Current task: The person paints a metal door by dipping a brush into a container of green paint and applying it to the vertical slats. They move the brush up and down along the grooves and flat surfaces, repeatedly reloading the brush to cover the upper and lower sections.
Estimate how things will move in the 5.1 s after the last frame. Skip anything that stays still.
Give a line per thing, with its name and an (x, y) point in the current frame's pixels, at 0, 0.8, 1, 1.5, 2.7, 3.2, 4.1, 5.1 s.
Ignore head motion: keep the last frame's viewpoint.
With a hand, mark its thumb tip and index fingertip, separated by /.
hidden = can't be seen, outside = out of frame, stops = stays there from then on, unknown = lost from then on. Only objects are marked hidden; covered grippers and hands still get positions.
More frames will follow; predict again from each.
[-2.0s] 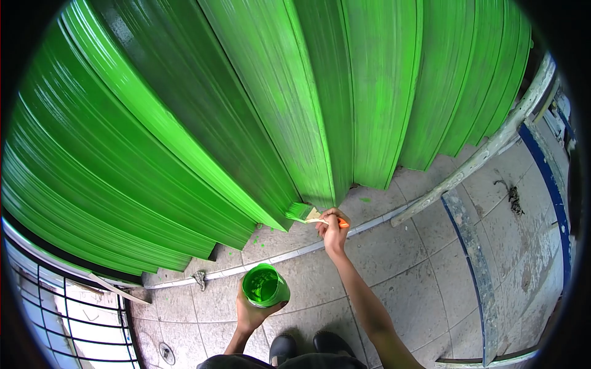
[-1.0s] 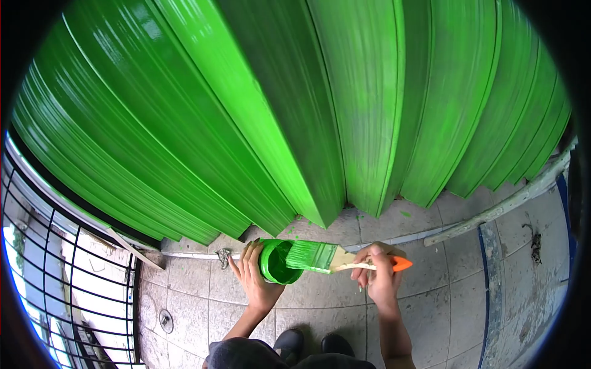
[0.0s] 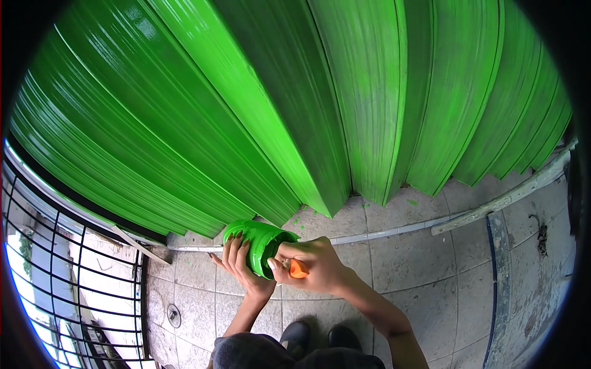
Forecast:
green paint container: (260, 247) (287, 249) (290, 251) (293, 251) (297, 252) (297, 256) (296, 258) (300, 262)
paintbrush with orange-tipped handle: (286, 263) (321, 250) (322, 258) (330, 262) (367, 203) (358, 162) (352, 180) (366, 186)
left hand: (267, 256)/(244, 242) (299, 264)/(269, 234) (300, 264)/(271, 236) (304, 267)/(275, 237) (314, 270)/(287, 237) (315, 274)/(287, 241) (315, 278)/(287, 245) (318, 281)/(294, 247)
right hand: (272, 266)/(284, 265) (331, 261)/(326, 246) (328, 272)/(322, 257) (341, 264)/(337, 259) (385, 218)/(374, 213) (377, 181)/(365, 178) (371, 199)/(361, 198) (380, 192)/(372, 193)

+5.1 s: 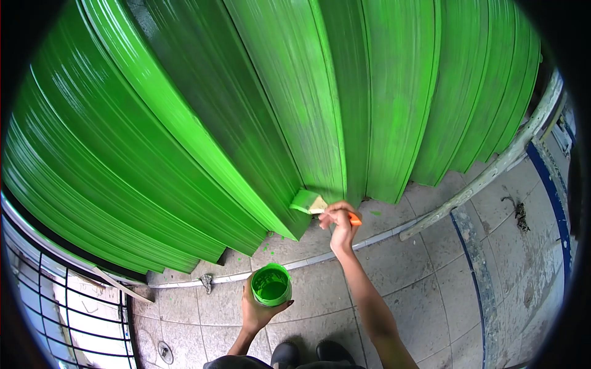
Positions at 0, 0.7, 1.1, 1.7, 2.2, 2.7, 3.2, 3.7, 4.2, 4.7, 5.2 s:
green paint container: (271, 286) (273, 287) (272, 287) (273, 287) (275, 289) (272, 288) (272, 288) (251, 276) (235, 280) (232, 280) (243, 277)
paintbrush with orange-tipped handle: (320, 207) (322, 208) (326, 205) (321, 201) (323, 222) (327, 226) (321, 210) (294, 290) (255, 309) (249, 314) (266, 281)
left hand: (290, 301)/(263, 272) (291, 303)/(265, 275) (291, 303)/(265, 274) (290, 303)/(265, 275) (292, 305)/(267, 276) (291, 305)/(267, 276) (290, 305)/(265, 275) (263, 284)/(230, 267) (244, 289)/(221, 289) (240, 288)/(217, 291) (258, 283)/(221, 268)
right hand: (335, 210)/(327, 213) (332, 212)/(326, 214) (341, 215)/(334, 214) (334, 216)/(327, 216) (331, 226)/(327, 227) (339, 232)/(333, 232) (338, 223)/(330, 223) (307, 294)/(301, 293) (258, 325)/(250, 314) (248, 329)/(239, 312) (272, 300)/(264, 274)

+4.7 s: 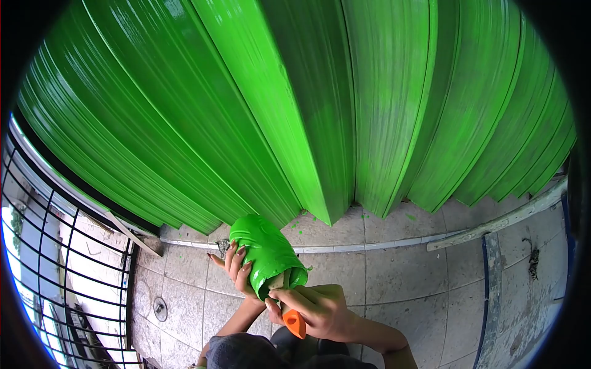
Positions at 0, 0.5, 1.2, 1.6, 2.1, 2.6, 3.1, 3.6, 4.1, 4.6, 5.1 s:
green paint container: (267, 255) (274, 253) (292, 256) (295, 259) (295, 251) (302, 242) (300, 244) (294, 245) (295, 247) stops
paintbrush with orange-tipped handle: (283, 297) (309, 264) (320, 274) (323, 269) (341, 267) (380, 196) (367, 151) (364, 205) (367, 172) (372, 93) (365, 166)
left hand: (273, 265)/(248, 264) (287, 262)/(253, 239) (302, 271)/(274, 240) (305, 274)/(276, 241) (307, 272)/(278, 235) (321, 266)/(288, 222) (318, 272)/(287, 229) (313, 272)/(281, 231) stops
right hand: (276, 312)/(274, 293) (310, 285)/(310, 256) (320, 282)/(320, 276) (328, 277)/(325, 266) (360, 280)/(349, 275) (403, 222)/(390, 212) (393, 173)/(377, 167) (381, 213)/(371, 211) (388, 190)/(377, 187) (408, 109)/(390, 111) (395, 159)/(377, 168)

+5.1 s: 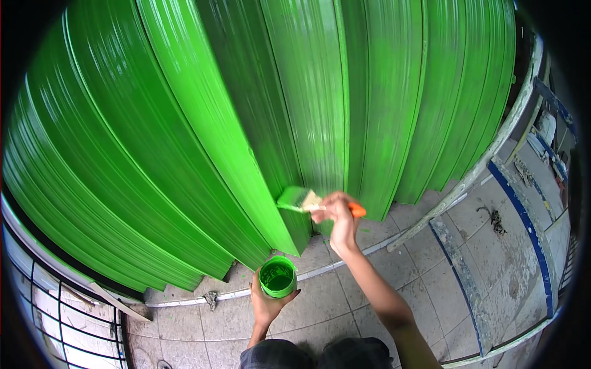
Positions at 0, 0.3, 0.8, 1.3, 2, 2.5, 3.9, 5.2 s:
green paint container: (278, 278) (280, 277) (280, 277) (279, 277) (283, 279) (284, 280) (286, 281) (258, 267)
paintbrush with orange-tipped handle: (314, 203) (310, 128) (304, 156) (319, 202) (325, 200) (318, 133) (324, 132) (280, 277)
left hand: (296, 291)/(267, 267) (300, 291)/(272, 266) (300, 292)/(271, 265) (298, 291)/(271, 266) (302, 293)/(277, 270) (304, 295)/(280, 270) (304, 297)/(280, 271) (267, 271)/(244, 263)
right hand: (333, 192)/(323, 202) (336, 134)/(323, 139) (328, 142)/(316, 157) (337, 198)/(328, 203) (341, 197)/(334, 202) (345, 136)/(332, 143) (348, 139)/(337, 142) (276, 283)/(282, 278)

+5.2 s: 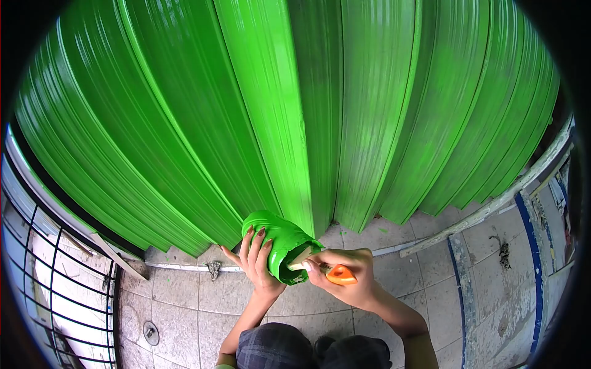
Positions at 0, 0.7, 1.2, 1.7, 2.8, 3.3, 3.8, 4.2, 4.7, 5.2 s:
green paint container: (282, 247) (292, 250) (308, 250) (325, 245) (297, 277) stops
paintbrush with orange-tipped handle: (308, 263) (325, 263) (353, 255) (370, 256) (342, 244) (341, 230) (347, 228) (338, 241) (336, 225) (336, 230)
left hand: (289, 253)/(269, 240) (299, 256)/(274, 232) (318, 265)/(295, 230) (338, 264)/(315, 228) (313, 294)/(289, 263) stops
right hand: (303, 269)/(310, 264) (324, 276)/(324, 256) (362, 268)/(358, 259) (388, 259)/(378, 261) (343, 251)/(341, 249) (344, 233)/(340, 232) (353, 240)/(349, 237) (337, 249)/(337, 244) (335, 236)/(333, 230) (336, 242)/(334, 237)

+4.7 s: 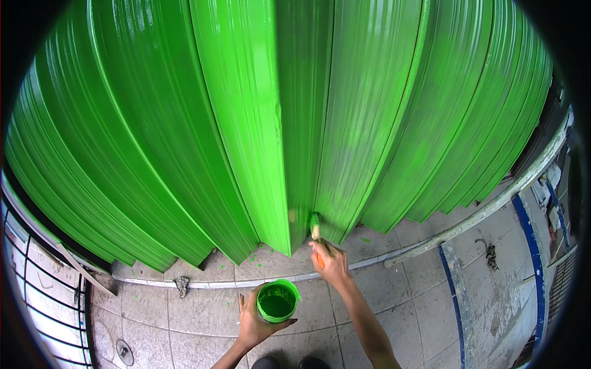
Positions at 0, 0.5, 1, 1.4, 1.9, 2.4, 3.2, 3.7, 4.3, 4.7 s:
paintbrush with orange-tipped handle: (317, 238) (316, 243) (332, 203) (318, 257) (322, 221) (334, 235) (317, 246) (313, 254) (328, 205) (357, 137)
right hand: (316, 250)/(313, 244) (317, 256)/(314, 251) (333, 227)/(329, 220) (319, 271)/(317, 266) (321, 232)/(320, 227) (336, 254)/(333, 249) (317, 262)/(315, 256) (315, 269)/(313, 264) (330, 219)/(327, 215) (359, 168)/(354, 148)

